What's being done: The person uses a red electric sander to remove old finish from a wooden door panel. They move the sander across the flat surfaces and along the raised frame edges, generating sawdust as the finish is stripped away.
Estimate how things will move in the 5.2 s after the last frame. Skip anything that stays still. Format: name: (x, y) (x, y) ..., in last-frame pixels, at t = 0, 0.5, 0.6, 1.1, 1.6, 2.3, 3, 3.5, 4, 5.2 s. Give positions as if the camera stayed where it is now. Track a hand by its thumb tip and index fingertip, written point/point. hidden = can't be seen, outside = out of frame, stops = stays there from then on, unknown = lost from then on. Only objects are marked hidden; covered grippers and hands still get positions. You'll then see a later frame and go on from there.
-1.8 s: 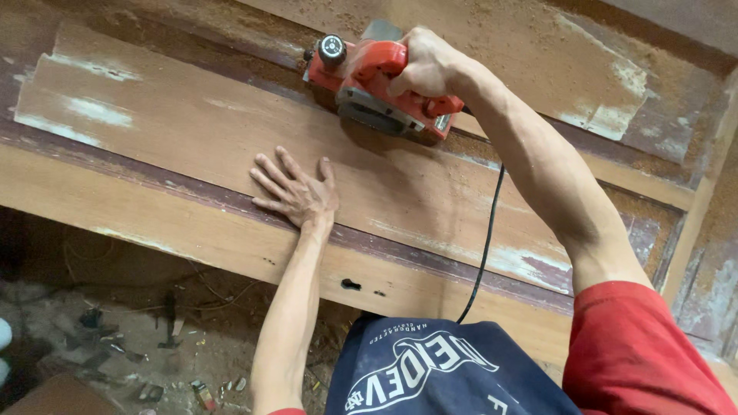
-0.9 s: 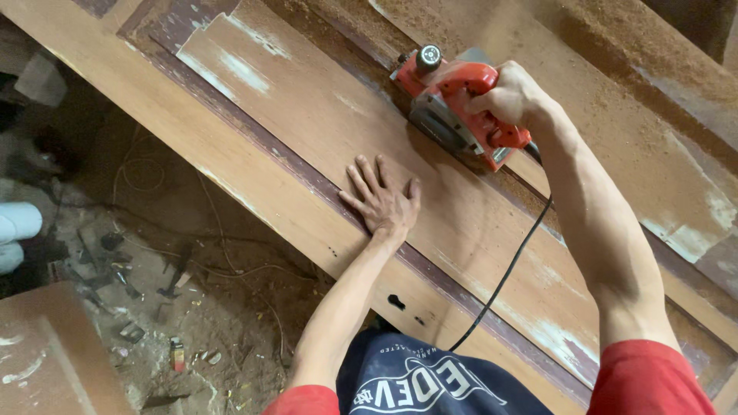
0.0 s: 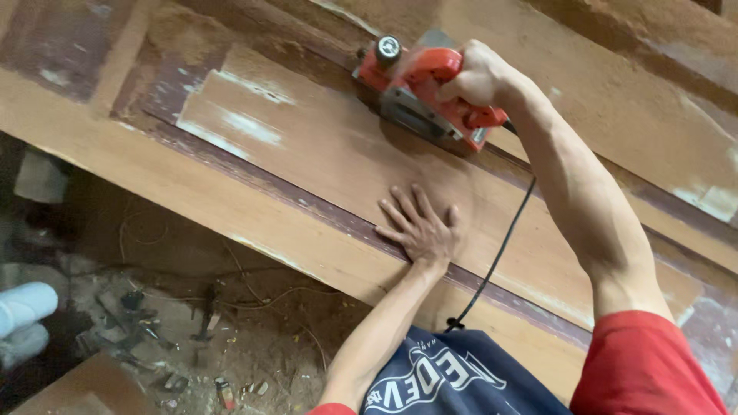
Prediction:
red electric planer: (429, 92) (398, 77) (396, 76) (370, 64) (323, 39) (248, 0) outside outside outside outside
black power cord: (503, 248) (503, 248) (503, 248) (503, 248) (503, 248) (503, 248) (503, 248) (503, 248) (503, 248) (421, 375)
left hand: (452, 208)/(411, 184) (255, 108)/(213, 87) (243, 103)/(201, 80) (243, 102)/(198, 80) (236, 84)/(190, 56) (232, 78)/(186, 48) (231, 75)/(188, 49) (230, 71)/(188, 48) (236, 78)/(198, 53) (447, 379)/(447, 367)
right hand: (444, 97)/(441, 85) (415, 84)/(414, 76) (411, 83)/(411, 74) (385, 69)/(389, 63) (335, 45)/(341, 34) (262, 8)/outside outside outside outside outside

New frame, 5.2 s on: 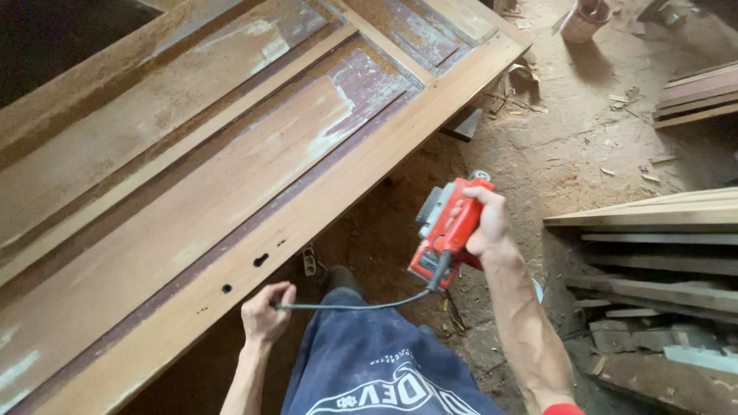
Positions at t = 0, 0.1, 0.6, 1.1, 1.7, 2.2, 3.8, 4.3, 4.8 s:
red electric planer: (450, 228) (479, 223) (569, 122) (504, 73) (453, 63) (420, 36) outside outside outside
black power cord: (360, 307) (392, 283) (563, 80) (530, 76) (503, 71) (487, 58) outside outside outside
left hand: (292, 289)/(285, 284) (307, 257)/(300, 254) (455, 137)/(452, 139) (419, 133)/(394, 126) (406, 143)/(386, 132) (405, 142)/(386, 133) (443, 76)/(436, 72) (458, 71)/(440, 66) (421, 42)/(390, 43)
right hand: (468, 190)/(464, 193) (499, 184)/(494, 190) (569, 123)/(572, 115) (509, 79)/(509, 81) (454, 68)/(442, 62) (417, 35)/(412, 32) outside unknown

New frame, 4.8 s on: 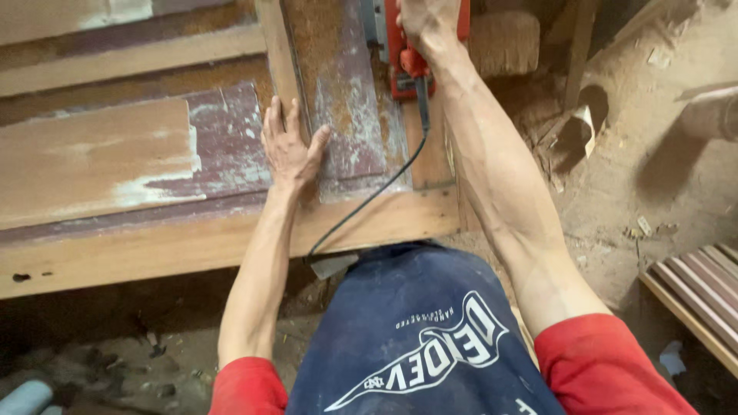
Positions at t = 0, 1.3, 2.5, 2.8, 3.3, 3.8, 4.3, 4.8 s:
red electric planer: (413, 40) outside (460, 173) (457, 136) (451, 82) outside outside outside
left hand: (331, 134)/(296, 102) (324, 111)/(292, 84) (341, 113)/(303, 84) (341, 111)/(306, 77) (381, 91)/(335, 56) (382, 86)/(336, 47) (375, 84)/(337, 50) (367, 83)/(338, 55)
right hand: outside outside (471, 176)/(462, 190) (469, 124)/(458, 148) (461, 31)/(458, 69) outside outside outside

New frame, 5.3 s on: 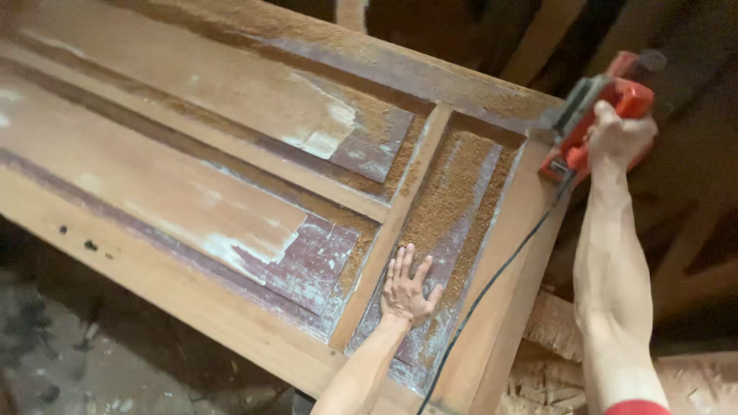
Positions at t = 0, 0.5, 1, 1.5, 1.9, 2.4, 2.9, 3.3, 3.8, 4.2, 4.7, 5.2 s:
red electric planer: (597, 118) (526, 298) (631, 358) outside (725, 404) (615, 303) (637, 201) (676, 130) (634, 116) (578, 102) (517, 86) (459, 72)
black power cord: (484, 288) (510, 383) outside outside outside outside (646, 252) (562, 204) (538, 198) (495, 196) (459, 172) (462, 168)
white power strip: hidden hidden hidden outside outside outside (430, 359) hidden hidden hidden hidden hidden
left hand: (440, 291)/(430, 257) (442, 285)/(430, 253) outside outside outside outside outside/(524, 1) (518, 163)/(500, 165) (506, 176)/(488, 175) (463, 171)/(444, 170) stops
right hand: (605, 111)/(605, 110) (569, 263)/(560, 263) (713, 342)/(685, 328) outside outside (615, 265)/(609, 270) (631, 200)/(626, 197) (689, 145)/(683, 138) (649, 125)/(643, 123) (584, 109)/(592, 107) (521, 87)/(526, 86) (463, 66)/(463, 68)

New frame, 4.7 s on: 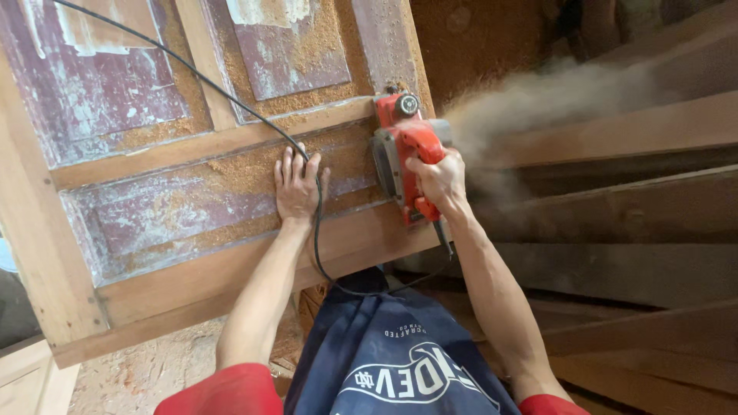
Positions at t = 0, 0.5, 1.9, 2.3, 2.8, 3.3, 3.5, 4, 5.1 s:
red electric planer: (409, 157) (394, 93) (465, 234) (439, 137) (436, 133) (432, 128) (451, 177) (462, 239) (433, 217)
black power cord: (311, 167) (315, 170) (333, 167) (330, 157) (326, 144) (324, 162) (323, 166) (326, 164) (327, 145)
left hand: (326, 170)/(316, 154) (327, 170)/(317, 154) (342, 134)/(324, 116) (345, 135)/(328, 116) (339, 133)/(325, 116) (336, 129)/(326, 115) stops
right hand: (410, 161)/(415, 165) (400, 92)/(402, 95) (460, 249)/(465, 254) (441, 144)/(441, 150) unknown

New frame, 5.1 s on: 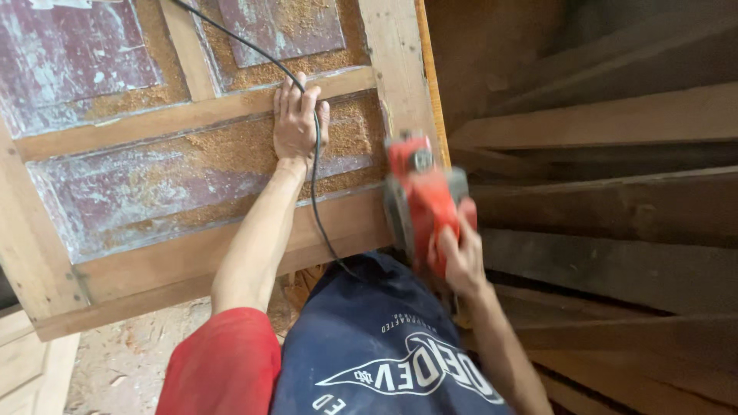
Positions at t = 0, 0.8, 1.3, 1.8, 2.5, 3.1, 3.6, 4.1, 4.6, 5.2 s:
red electric planer: (427, 207) (413, 149) (393, 46) outside outside (465, 244) (460, 230) (452, 163) (440, 101) (415, 3)
black power cord: (316, 121) (314, 107) (307, 80) (305, 78) (298, 76) (318, 110) (320, 122) (315, 124) (314, 126) (316, 95)
left hand: (322, 102)/(315, 91) (323, 106)/(315, 91) (325, 84)/(311, 81) (329, 83)/(311, 78) (318, 81)/(308, 76) (323, 85)/(312, 78) (322, 87)/(310, 81) (322, 85)/(308, 81) (324, 84)/(313, 77) (324, 83)/(308, 69)
right hand: (444, 225)/(434, 212) (425, 157)/(430, 150) (406, 33)/(416, 25) outside outside (469, 270)/(470, 264) (465, 260)/(465, 256) (460, 183)/(459, 171) (440, 92)/(444, 88) outside

